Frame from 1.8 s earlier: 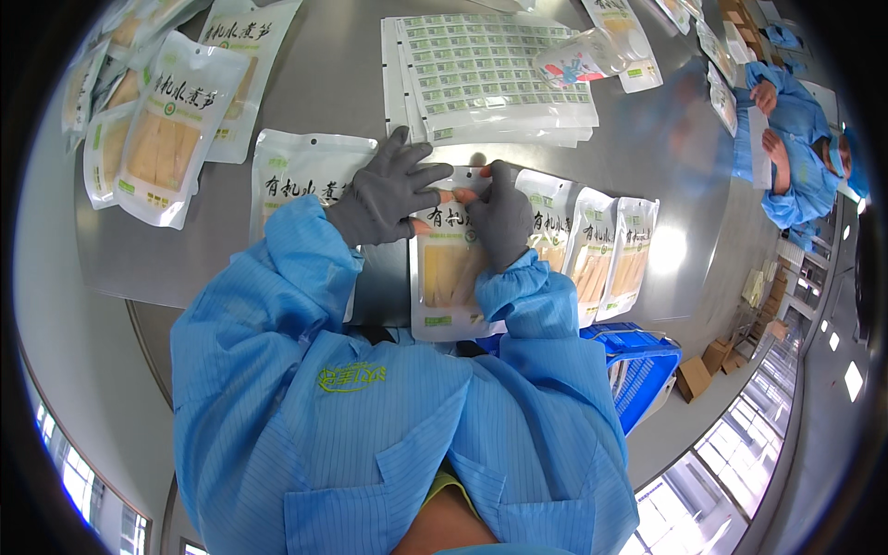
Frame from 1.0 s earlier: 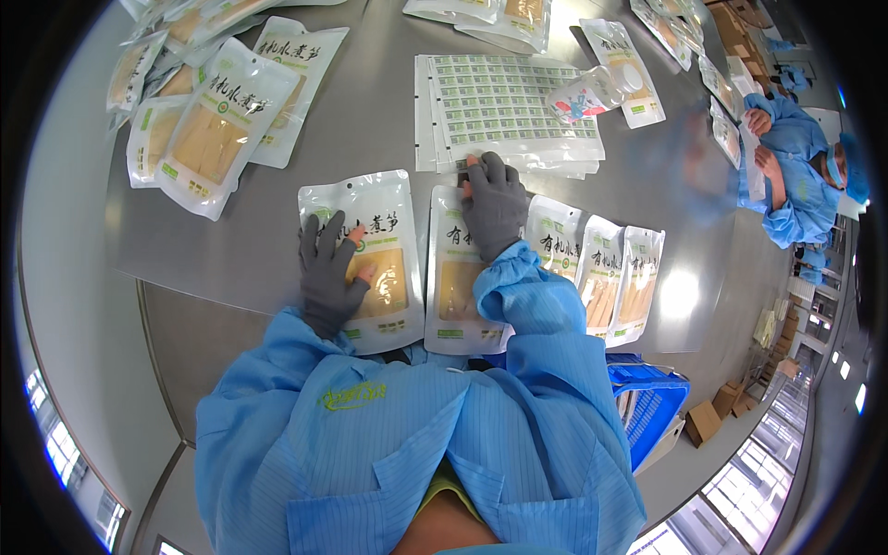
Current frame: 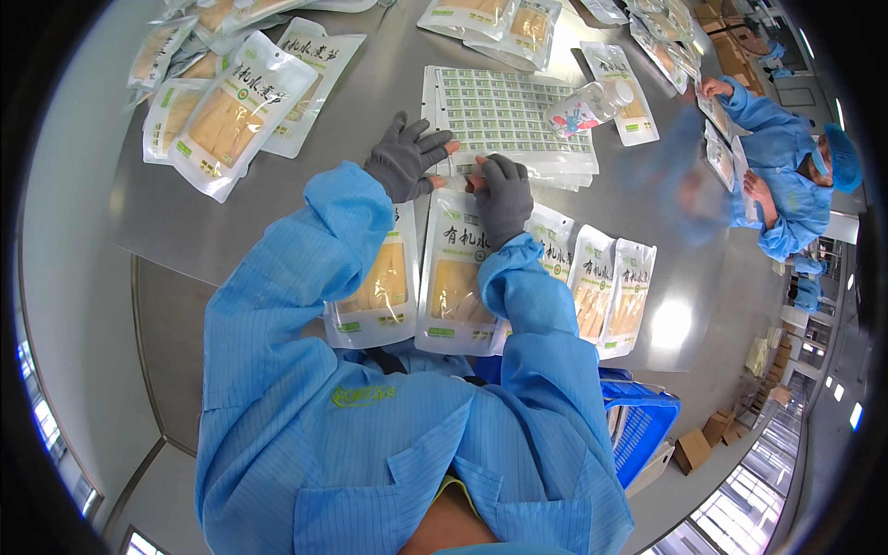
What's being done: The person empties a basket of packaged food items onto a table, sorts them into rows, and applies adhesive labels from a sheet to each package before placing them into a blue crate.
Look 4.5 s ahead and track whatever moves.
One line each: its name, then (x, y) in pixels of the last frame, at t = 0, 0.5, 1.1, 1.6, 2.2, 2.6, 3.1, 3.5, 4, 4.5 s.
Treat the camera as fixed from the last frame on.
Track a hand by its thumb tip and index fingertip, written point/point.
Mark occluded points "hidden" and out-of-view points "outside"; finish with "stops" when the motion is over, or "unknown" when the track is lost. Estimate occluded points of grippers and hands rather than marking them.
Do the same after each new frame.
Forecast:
white bamboo shoot pouch: (372, 271) (372, 271) (373, 263) (382, 271) (396, 276) (396, 277) (395, 277) (386, 275) (372, 267) (373, 233)
small green label: hidden hidden (431, 196) (357, 183) (361, 208) (360, 209) (357, 211) hidden hidden hidden
left hand: (436, 184)/(452, 143) (437, 174)/(449, 138) (356, 176)/(362, 143) (326, 266)/(352, 227) (324, 269)/(349, 231) (324, 268)/(347, 233) (324, 266)/(345, 232) (324, 267)/(348, 227) (324, 256)/(334, 213) (354, 267)/(353, 244)
right hand: (473, 180)/(477, 164) (469, 165)/(471, 156) (441, 203)/(441, 199) (370, 178)/(367, 181) (367, 205)/(376, 207) (366, 206)/(374, 207) (361, 208)/(374, 208) (365, 208)/(387, 189) (364, 204)/(389, 176) (556, 252)/(586, 234)

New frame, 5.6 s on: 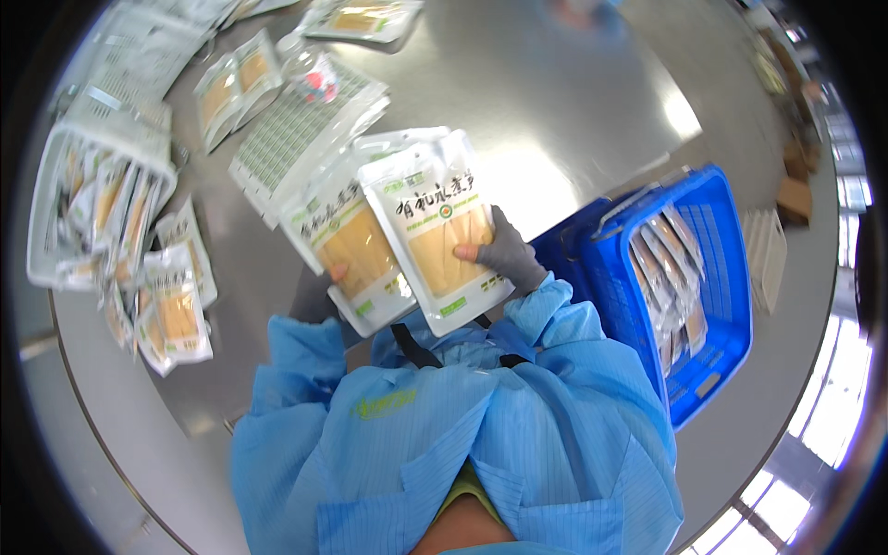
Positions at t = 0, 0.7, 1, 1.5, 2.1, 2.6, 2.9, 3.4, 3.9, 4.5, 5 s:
white bamboo shoot pouch: (347, 250) (387, 232) (575, 259) (671, 350) hidden hidden hidden hidden hidden hidden hidden
white bamboo shoot pouch: (437, 232) (485, 263) (695, 298) (715, 334) hidden hidden hidden hidden hidden hidden hidden
white bamboo shoot pouch: (176, 305) (176, 305) (176, 305) (176, 305) (176, 305) (177, 294) (180, 309) (250, 295) (377, 238) (365, 212) (365, 212)
white bamboo shoot pouch: (190, 250) (190, 250) (190, 250) (190, 250) (190, 250) (190, 250) (190, 250) (190, 250) (178, 251) (265, 302) (257, 317)
left hand: (345, 268)/(345, 234) (380, 247)/(403, 228) (569, 277)/(572, 251) (672, 358)/(669, 356) (672, 320)/(671, 311) (227, 315)/(187, 314) (201, 337)/(184, 327) (239, 330)/(242, 307) (214, 275)/(202, 261) (286, 360)/(289, 346) (282, 359)/(279, 345)
right hand: (456, 249)/(476, 207) (497, 301)/(508, 252) (705, 334)/(688, 251) (726, 346)/(720, 308) (702, 311)/(717, 303) (570, 231)/(583, 201) (310, 315)/(296, 286) (278, 323)/(270, 300) (402, 261)/(410, 234) (347, 283)/(336, 259) (240, 272)/(242, 263)

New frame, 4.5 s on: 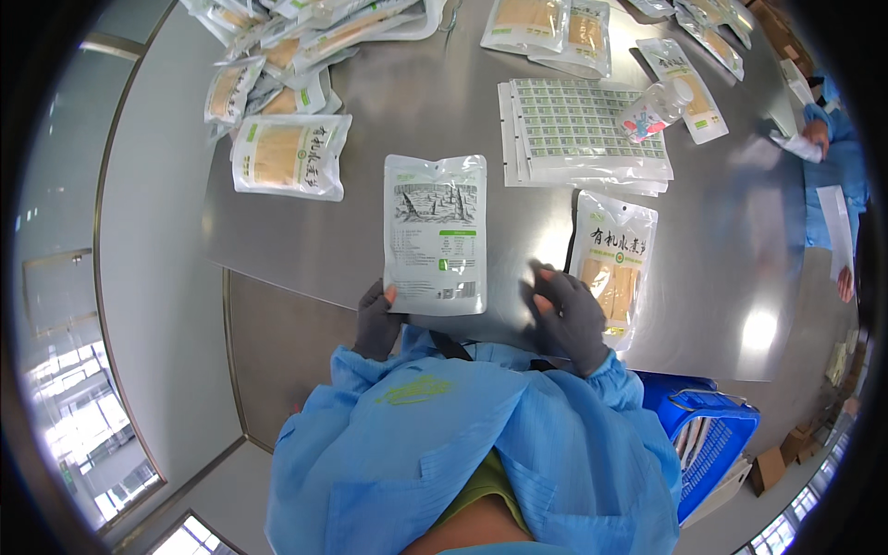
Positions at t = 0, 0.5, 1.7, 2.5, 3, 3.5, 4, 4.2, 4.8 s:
white bamboo shoot pouch: (436, 233) (427, 245) (485, 283) (547, 273) stops
white bamboo shoot pouch: (289, 155) (289, 155) (289, 155) (337, 140) (405, 211) (521, 239) (489, 240) stops
white bamboo shoot pouch: (294, 97) (294, 97) (294, 97) (294, 97) (294, 97) (296, 112) (332, 180) (340, 233) (342, 194)
left hand: (393, 288)/(403, 276) (389, 283)/(393, 266) (453, 219)/(465, 194) (303, 175)/(302, 152) (353, 209)/(379, 193) (296, 133)/(286, 111) (294, 176)/(293, 167) (311, 212)/(310, 196) (345, 195)/(375, 192)
right hand: (537, 298)/(546, 271) (432, 181)/(440, 175) (476, 269)/(464, 254) (573, 294)/(601, 292) (427, 277)/(436, 239) (486, 310)/(500, 276) (430, 227)/(406, 235) (397, 237)/(398, 219) (377, 274)/(398, 218)

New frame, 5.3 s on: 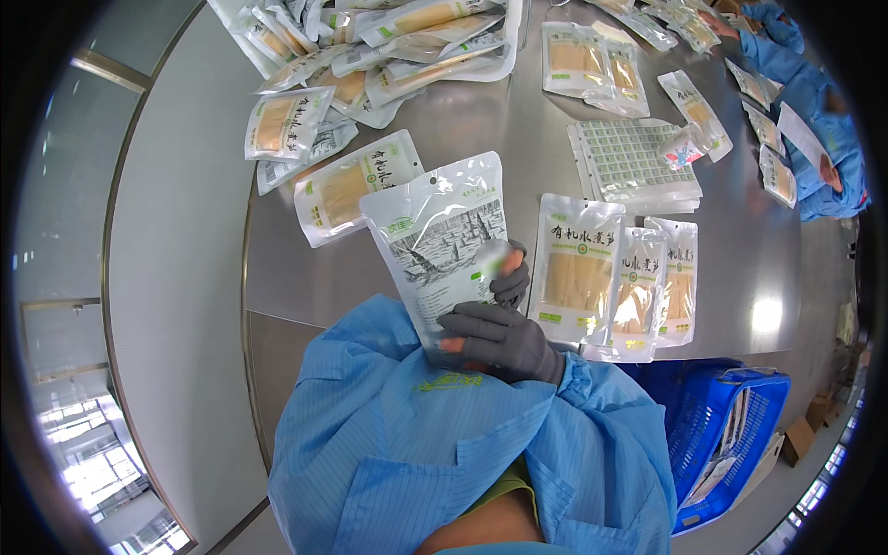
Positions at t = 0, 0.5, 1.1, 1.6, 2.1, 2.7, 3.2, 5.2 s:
white bamboo shoot pouch: (444, 257) (525, 266) (526, 270) (535, 273) (547, 274) stops
white bamboo shoot pouch: (358, 186) (358, 186) (371, 168) (417, 191) (497, 243) (453, 284) (484, 283) (431, 234)
left hand: (453, 231)/(499, 274) (455, 237)/(447, 216) (350, 185)/(348, 173) (348, 190)/(372, 173) (435, 213)/(470, 215) (445, 251)/(494, 270) (379, 223)/(394, 214) (612, 187)/(615, 162)
right hand: (465, 358)/(450, 339) (541, 293)/(558, 269) (530, 294)/(552, 276) (528, 291)/(549, 272) (529, 293)/(551, 275) (518, 312)/(528, 291) (492, 324)/(500, 312) (645, 182)/(641, 173)

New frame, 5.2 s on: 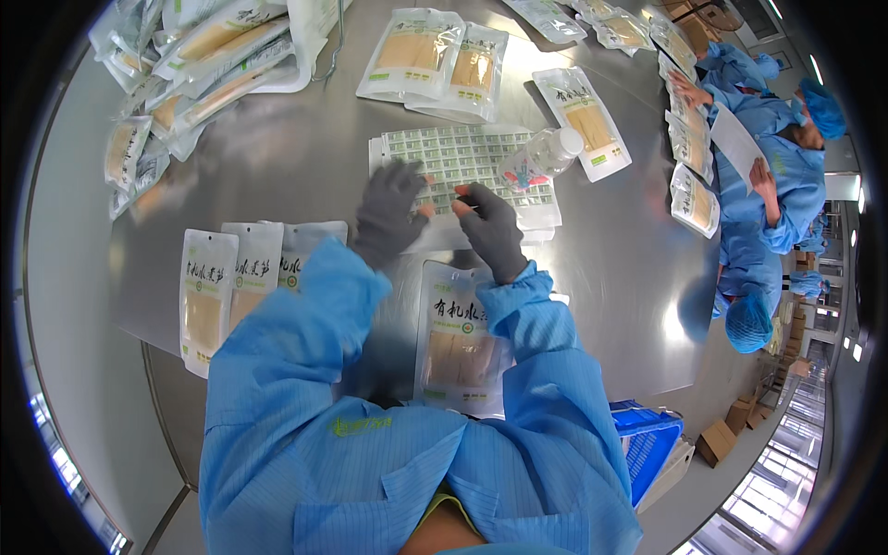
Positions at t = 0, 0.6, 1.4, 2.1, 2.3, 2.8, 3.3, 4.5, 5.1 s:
white bamboo shoot pouch: (487, 346) (487, 346) (487, 346) hidden hidden hidden hidden (527, 335) (517, 332)
sheet of green labels: (469, 173) (465, 183) (462, 191) (460, 193) (460, 193) (458, 198) (456, 200) (466, 193) (466, 193)
small clear plastic bottle: (540, 158) (540, 158) (568, 151) stops
left hand: (423, 214)/(428, 183) (437, 129)/(434, 98) (440, 155)/(431, 130) (466, 143)/(474, 140) (466, 143)/(474, 140) (463, 142)/(469, 135) (449, 154)/(470, 134) (476, 339)/(511, 319) (479, 333)/(511, 328)
right hand: (463, 209)/(464, 196) (517, 204)/(555, 177) (542, 182)/(576, 177) (482, 142)/(491, 134) (482, 140)/(490, 136) (485, 142)/(490, 134) (483, 163)/(488, 154) (545, 307)/(545, 306) (528, 309)/(535, 304)

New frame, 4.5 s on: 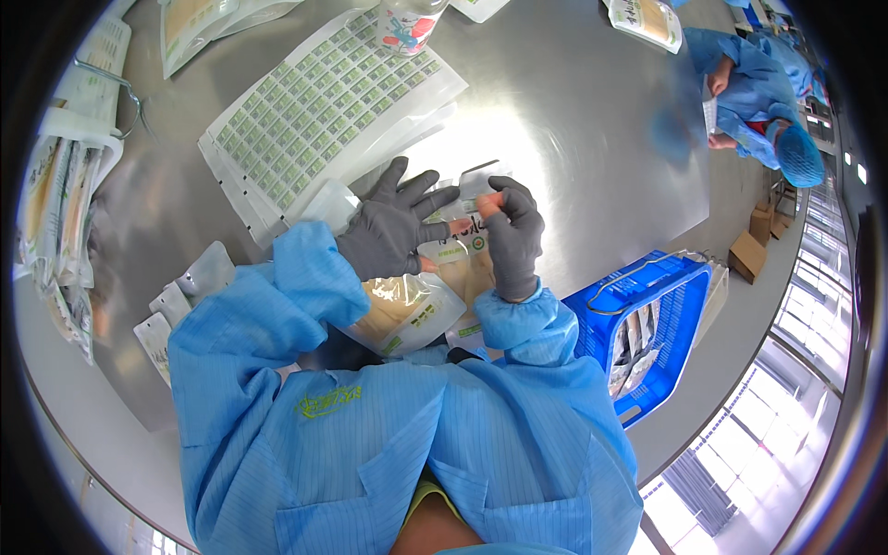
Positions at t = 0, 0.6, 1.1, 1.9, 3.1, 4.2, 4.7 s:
white bamboo shoot pouch: (469, 253) (458, 253) (457, 255) (459, 261) hidden (448, 242) (448, 242)
white bamboo shoot pouch: (388, 277) (388, 277) (388, 277) (388, 277) (388, 277) (369, 276) (374, 274)
left hand: (422, 269)/(455, 228) (422, 261)/(457, 240) (421, 263)/(456, 240) (422, 267)/(439, 238) (308, 179)/(290, 138) (342, 309)/(345, 255) (347, 305)/(349, 260)
right hand: (485, 202)/(486, 200) (468, 211)/(475, 200) (460, 212)/(473, 204) (455, 212)/(476, 170) (302, 77)/(307, 58) (333, 230)/(338, 223) (338, 234)/(348, 227)

